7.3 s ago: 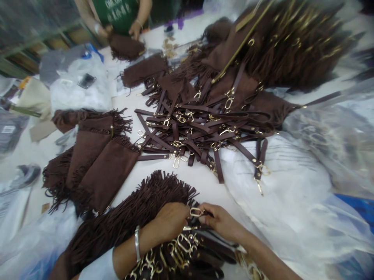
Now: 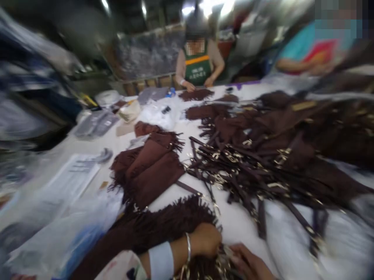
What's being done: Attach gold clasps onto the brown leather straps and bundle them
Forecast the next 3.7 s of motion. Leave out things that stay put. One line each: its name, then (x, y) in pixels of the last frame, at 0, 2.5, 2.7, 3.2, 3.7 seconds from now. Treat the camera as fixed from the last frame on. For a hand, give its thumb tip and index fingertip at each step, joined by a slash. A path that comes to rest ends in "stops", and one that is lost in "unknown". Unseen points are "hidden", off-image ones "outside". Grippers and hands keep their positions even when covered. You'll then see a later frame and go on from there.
stack of brown fringed pouches with clasp straps: (158, 241) (173, 244) (179, 247) (187, 237) (178, 238)
left hand: (210, 243)/(209, 238) (226, 260)/(217, 255) (223, 256)/(215, 259) (224, 246)/(217, 249) (222, 250)/(212, 244)

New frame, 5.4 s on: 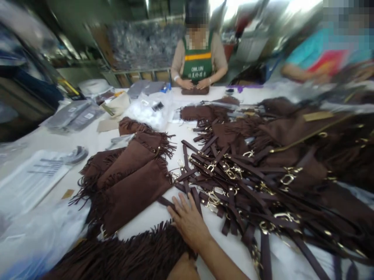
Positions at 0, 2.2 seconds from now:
stack of brown fringed pouches with clasp straps: (126, 258) outside
brown leather strap with gold clasp: (196, 198) outside
left hand: (207, 277)/outside outside
right hand: (175, 222)/(169, 206) outside

